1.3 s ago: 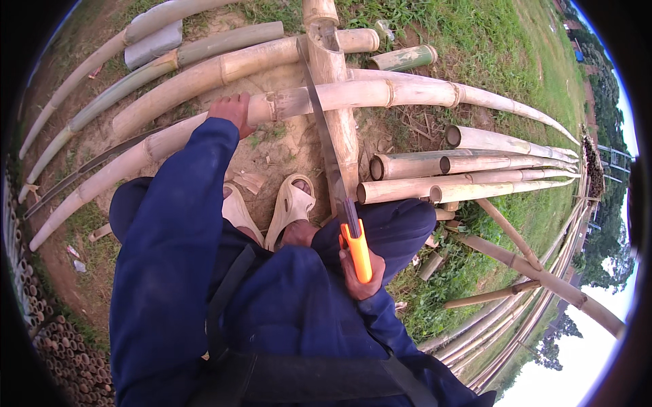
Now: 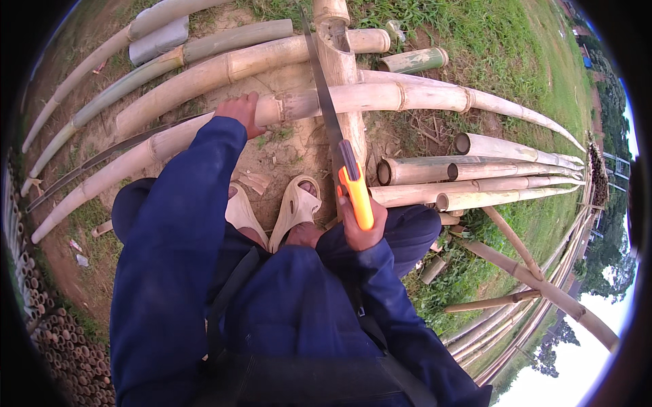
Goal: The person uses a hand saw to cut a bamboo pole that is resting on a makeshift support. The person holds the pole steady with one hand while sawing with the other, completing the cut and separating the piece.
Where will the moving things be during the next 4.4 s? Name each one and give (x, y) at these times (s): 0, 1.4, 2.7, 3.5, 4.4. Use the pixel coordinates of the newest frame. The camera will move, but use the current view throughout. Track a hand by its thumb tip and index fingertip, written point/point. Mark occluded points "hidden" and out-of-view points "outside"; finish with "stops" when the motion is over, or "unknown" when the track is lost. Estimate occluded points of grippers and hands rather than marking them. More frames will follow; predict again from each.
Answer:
hand saw with orange handle: (337, 140) (335, 146) (353, 217) (340, 168) (333, 123)
right hand: (341, 211)/(343, 202) (343, 217)/(345, 214) (353, 278)/(358, 260) (348, 228)/(351, 222) (330, 191)/(333, 186)

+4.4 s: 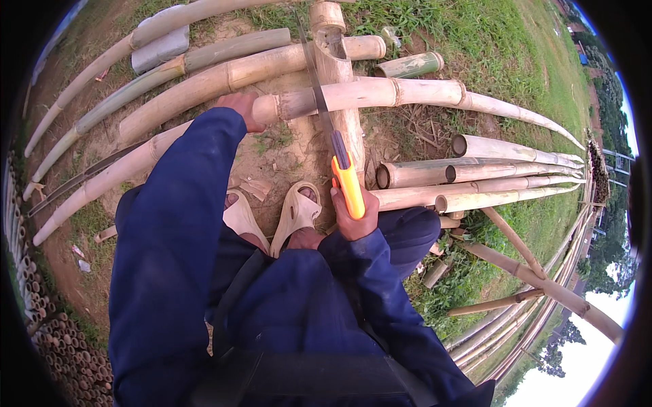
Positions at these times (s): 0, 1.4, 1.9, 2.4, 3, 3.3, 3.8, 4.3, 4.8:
hand saw with orange handle: (331, 130) (473, 292) (420, 267) (452, 235) (452, 235) (452, 235) hidden hidden hidden
long pale bamboo pole: (280, 107) (271, 113) (282, 125) (274, 127) (277, 127) (277, 119) (281, 124) (277, 120) (271, 124)
left hand: (261, 131)/(254, 108) (253, 131)/(249, 100) (263, 149)/(258, 119) (256, 142)/(252, 117) (255, 144)/(256, 112) (265, 138)/(251, 109) (259, 145)/(256, 113) (256, 141)/(256, 112) (251, 144)/(250, 115)
right hand: (330, 198)/(332, 193) (422, 305)/(425, 304) (369, 281)/(381, 273) (414, 272)/(419, 265) (431, 247)/(441, 237) (431, 147)/(434, 144) (454, 97)/(437, 88) (452, 90)/(443, 88) (446, 94)/(437, 93)

